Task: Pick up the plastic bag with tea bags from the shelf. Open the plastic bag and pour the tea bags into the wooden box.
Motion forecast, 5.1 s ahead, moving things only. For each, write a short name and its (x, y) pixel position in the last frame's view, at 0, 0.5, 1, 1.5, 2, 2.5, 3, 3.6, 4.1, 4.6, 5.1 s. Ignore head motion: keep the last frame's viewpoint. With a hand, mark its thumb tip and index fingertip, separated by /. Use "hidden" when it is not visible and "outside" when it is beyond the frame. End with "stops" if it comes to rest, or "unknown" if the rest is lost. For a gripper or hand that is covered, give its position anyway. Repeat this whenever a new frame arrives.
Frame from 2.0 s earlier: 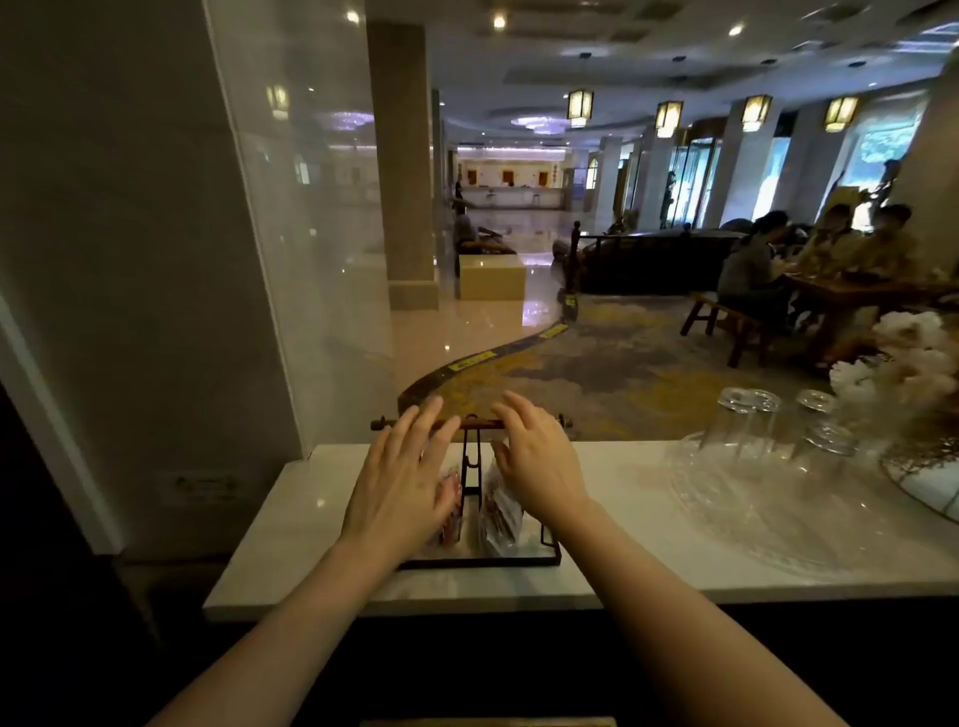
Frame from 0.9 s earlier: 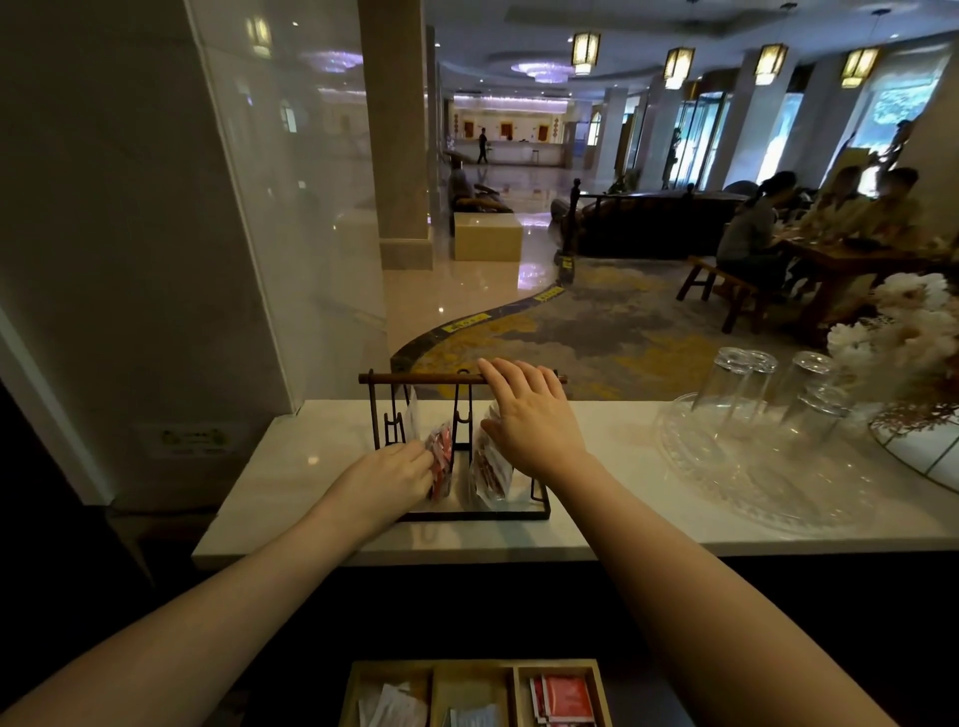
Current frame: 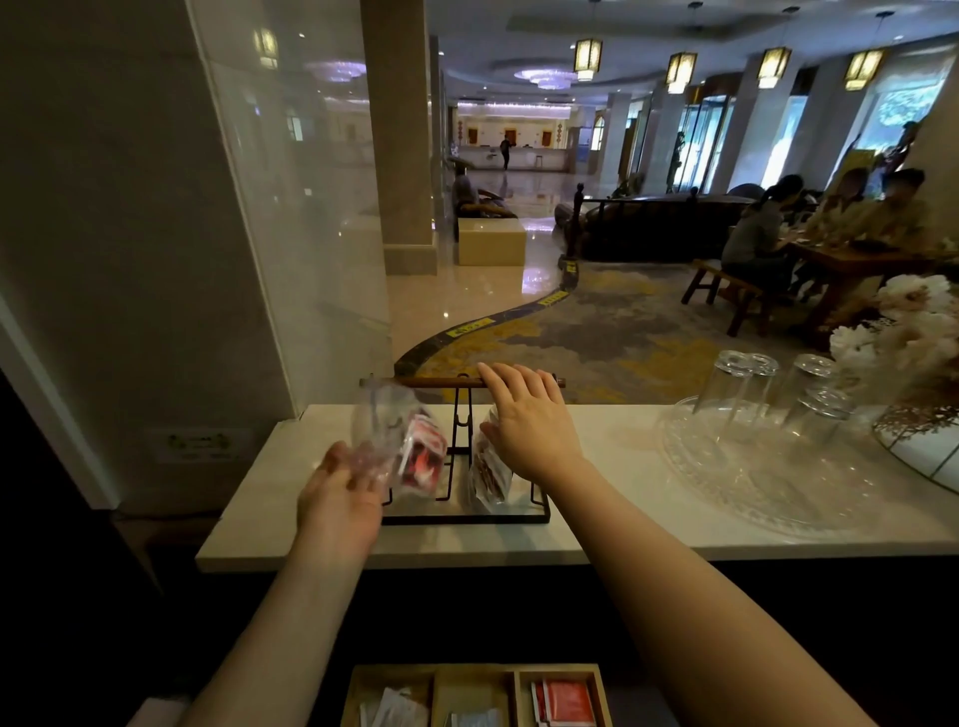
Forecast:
clear plastic bag for red tea packets: (405, 445) (395, 572) (366, 624) (417, 594) (414, 596) (398, 623) (368, 616) (380, 636) (394, 683) outside outside
clear plastic bag for white and brown tea packets: (490, 469) (490, 469) (487, 460) (492, 442) (482, 477) (432, 534) (393, 530) (427, 573) (430, 634) outside outside
clear plastic bag for gray-green tea packets: hidden hidden hidden hidden hidden (490, 454) (485, 466) (504, 452) (464, 598) (443, 671) outside
left hand: (355, 456)/(360, 442) (381, 487)/(384, 470) (400, 511)/(405, 516) (424, 471)/(430, 482) (402, 442)/(443, 468) (419, 488)/(433, 500) (367, 482)/(383, 490) (417, 476)/(423, 474) (451, 503)/(486, 547) (429, 625)/(412, 659) outside
right hand: (481, 415)/(482, 358) (480, 419)/(483, 358) (496, 485)/(485, 436) (479, 475)/(474, 441) (511, 427)/(508, 434) (455, 480)/(452, 478) (480, 493)/(482, 468) (553, 421)/(530, 426) (474, 485)/(468, 475) (443, 581)/(450, 564) outside/(474, 724)

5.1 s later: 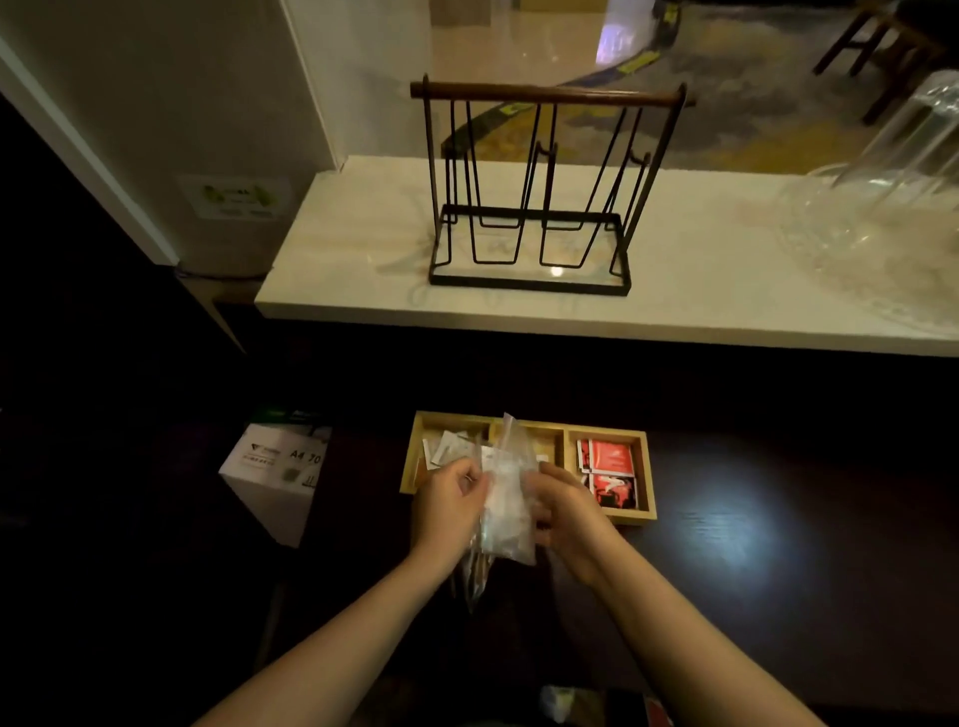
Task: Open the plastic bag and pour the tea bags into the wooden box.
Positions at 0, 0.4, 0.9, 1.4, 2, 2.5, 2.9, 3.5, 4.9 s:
clear plastic bag for red tea packets: (470, 577) (455, 551) (468, 599) stops
clear plastic bag for white and brown tea packets: (482, 540) (528, 562) (520, 542) (533, 541) (533, 546) (533, 551) stops
clear plastic bag for gray-green tea packets: (508, 495) (541, 544) (585, 561) (606, 574) (588, 579) (579, 589) (588, 585) (588, 584) (592, 568)
left hand: (493, 472)/(482, 497) (542, 545)/(547, 503) (512, 577)/(544, 538) (543, 607)/(574, 557) (588, 514)/(577, 526) (555, 524)/(560, 526) (584, 549)/(586, 560) (604, 534)/(585, 552) (581, 507)/(584, 530)
right hand: (516, 478)/(527, 463) (503, 522)/(543, 484) (591, 536)/(602, 525) (640, 573)/(631, 568) (553, 532)/(562, 531) (558, 544)/(562, 527) (588, 554)/(587, 543) (574, 554)/(581, 514) (592, 514)/(587, 523)

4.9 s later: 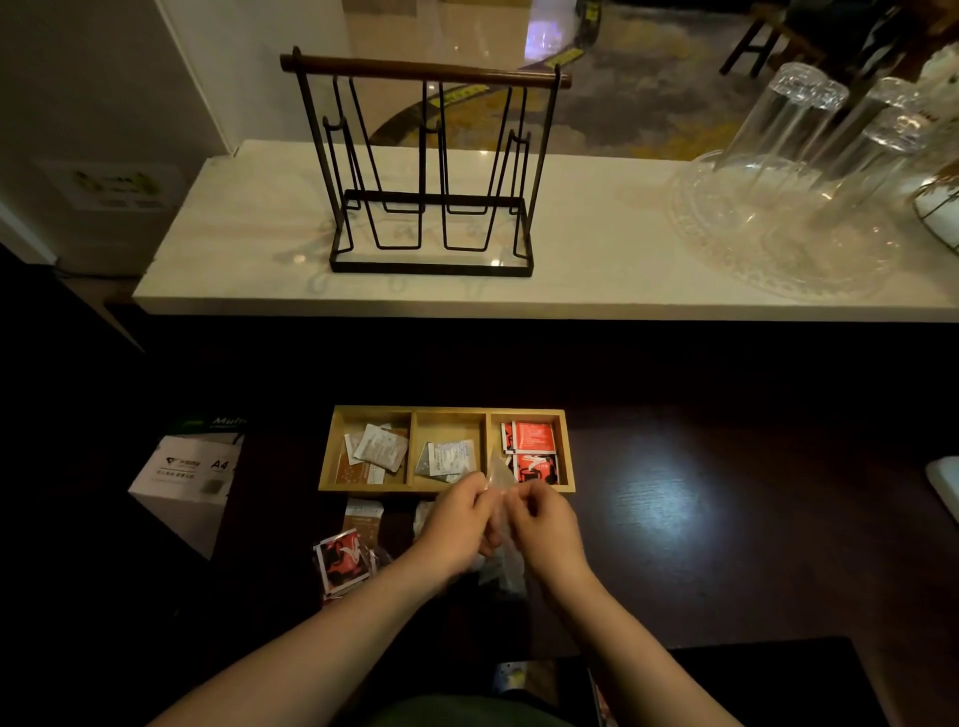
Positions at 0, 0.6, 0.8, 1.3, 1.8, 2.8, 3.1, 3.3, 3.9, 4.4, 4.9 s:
clear plastic bag for white and brown tea packets: (426, 519) (426, 519) (426, 519) (426, 519) (426, 519) (426, 519) (426, 519) (426, 519) (426, 519) (449, 536) (454, 530)
clear plastic bag for gray-green tea packets: (503, 543) (519, 516) (521, 507) (505, 531) (428, 441) (375, 428) (385, 416) (391, 408) (395, 397) (525, 392) (599, 451)
left hand: (495, 485)/(496, 507) (488, 474)/(493, 473) (490, 473)/(491, 474) (441, 461)/(454, 477) (376, 426)/(403, 440) (293, 373)/(309, 390) (315, 368)/(324, 380) (328, 362)/(335, 375) (319, 349)/(334, 357) (448, 484)/(438, 491) (446, 502)/(446, 515)
right hand: (507, 491)/(501, 500) (560, 472)/(561, 459) (470, 515)/(477, 459) (478, 472)/(494, 479) (466, 370)/(471, 372) (459, 405)/(454, 402) (464, 410)/(458, 410) (467, 410)/(461, 409) (473, 413)/(469, 405) (597, 440)/(593, 445) (631, 497)/(634, 505)

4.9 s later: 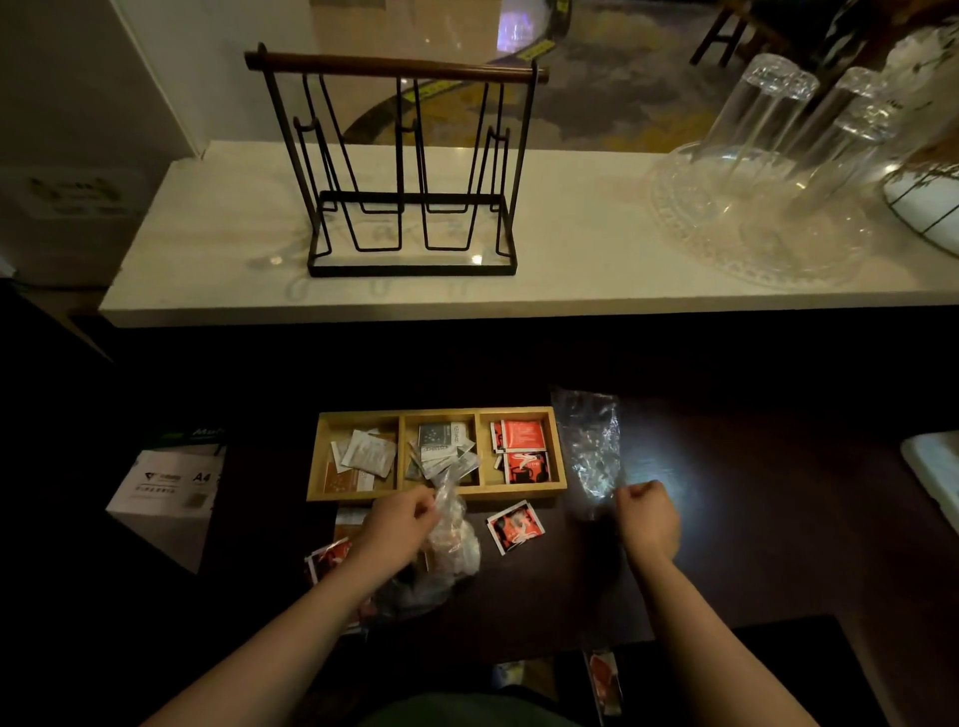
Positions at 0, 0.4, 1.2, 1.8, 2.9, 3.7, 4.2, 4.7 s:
clear plastic bag for white and brown tea packets: (448, 537) (440, 538) (443, 550) (444, 551) (450, 549) (459, 533) (441, 531) (428, 539)
left hand: (438, 507)/(439, 520) (430, 504)/(436, 509) (443, 520)/(444, 522) (451, 514)/(448, 523) (452, 491)/(459, 501) (450, 492)/(458, 502) (411, 484)/(413, 482) (412, 481)/(402, 490)
right hand: (621, 491)/(625, 498) (589, 483)/(609, 477) (439, 520)/(435, 496) (442, 524)/(439, 512) (451, 505)/(444, 492) (474, 487)/(465, 491) (498, 446)/(499, 441) (405, 498)/(405, 466)

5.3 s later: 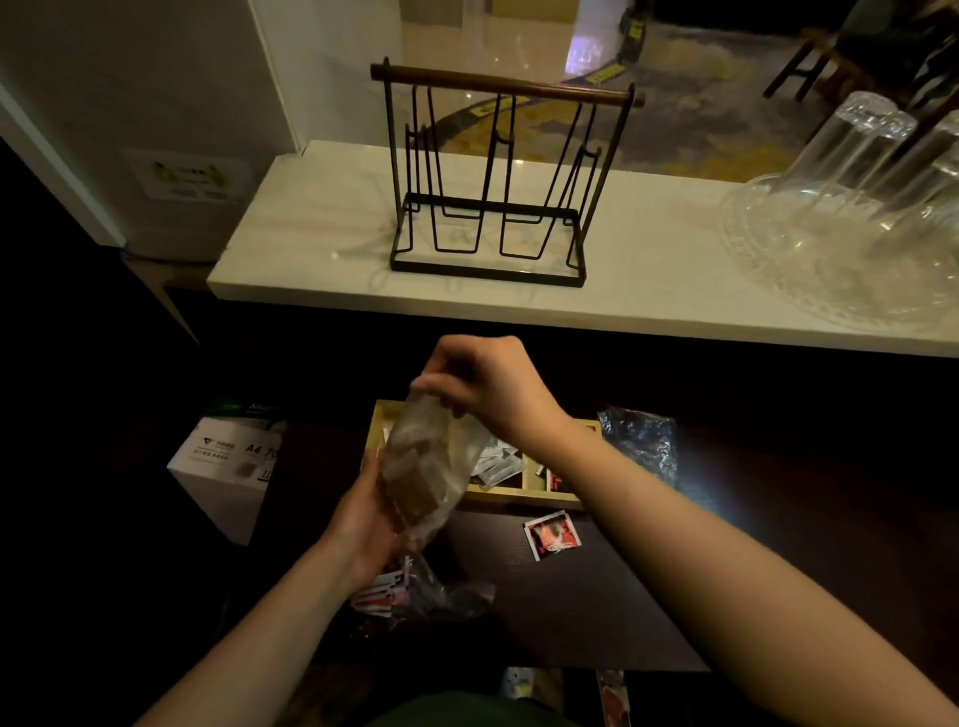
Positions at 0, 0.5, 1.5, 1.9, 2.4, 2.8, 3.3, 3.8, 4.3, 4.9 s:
clear plastic bag for red tea packets: (405, 591) (405, 591) (405, 591) (405, 591) (405, 591) (405, 591) (402, 566) (408, 552) (408, 510) (468, 512)
clear plastic bag for white and brown tea packets: (429, 465) (363, 433) (355, 412) (363, 397) (383, 376) (537, 404) (649, 460) (642, 457) (651, 463) (651, 463)
left hand: (373, 447)/(425, 461) (284, 421)/(301, 443) (296, 359)/(290, 379) (313, 331)/(305, 351) (326, 326)/(317, 343) (425, 418)/(418, 431) (440, 627)/(443, 567) (429, 558)/(425, 558) (401, 493)/(404, 498) (462, 479)/(467, 482)
right hand: (414, 382)/(431, 383) (439, 374)/(434, 371) (438, 410)/(434, 409) (442, 410)/(436, 407) (469, 406)/(460, 394) (607, 436)/(597, 416) (639, 515)/(654, 492) (650, 492)/(658, 464) (557, 453)/(552, 446) (492, 478)/(491, 490)

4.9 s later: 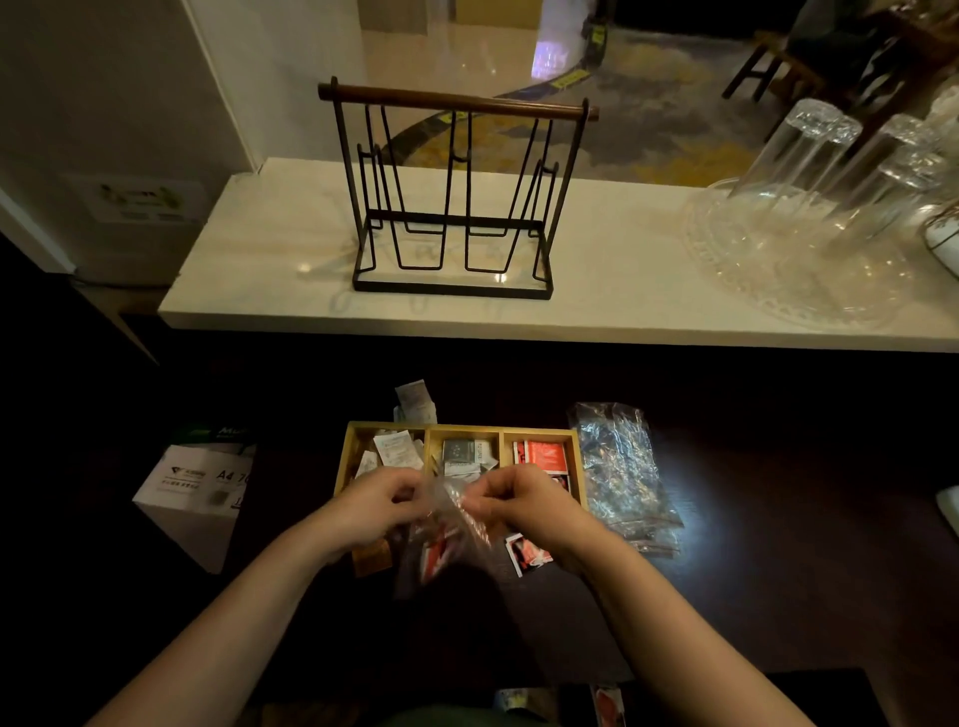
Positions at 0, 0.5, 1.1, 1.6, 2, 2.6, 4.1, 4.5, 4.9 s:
clear plastic bag for red tea packets: (441, 540) (461, 538) (463, 546) (457, 546) (460, 538) (465, 516) (455, 432) (470, 420) (488, 430)
left hand: (435, 503)/(440, 505) (461, 496)/(452, 511) (440, 506)/(440, 512) (466, 499)/(461, 508) (461, 487)/(454, 497) (439, 493)/(443, 514) (387, 442)/(402, 456) (387, 389)/(387, 414) (424, 397)/(423, 418)
right hand: (465, 501)/(464, 514) (451, 509)/(455, 518) (452, 520)/(457, 512) (460, 507)/(449, 483) (472, 490)/(462, 477) (492, 487)/(489, 490) (532, 388)/(519, 372) (557, 398)/(551, 404) (563, 424)/(556, 424)

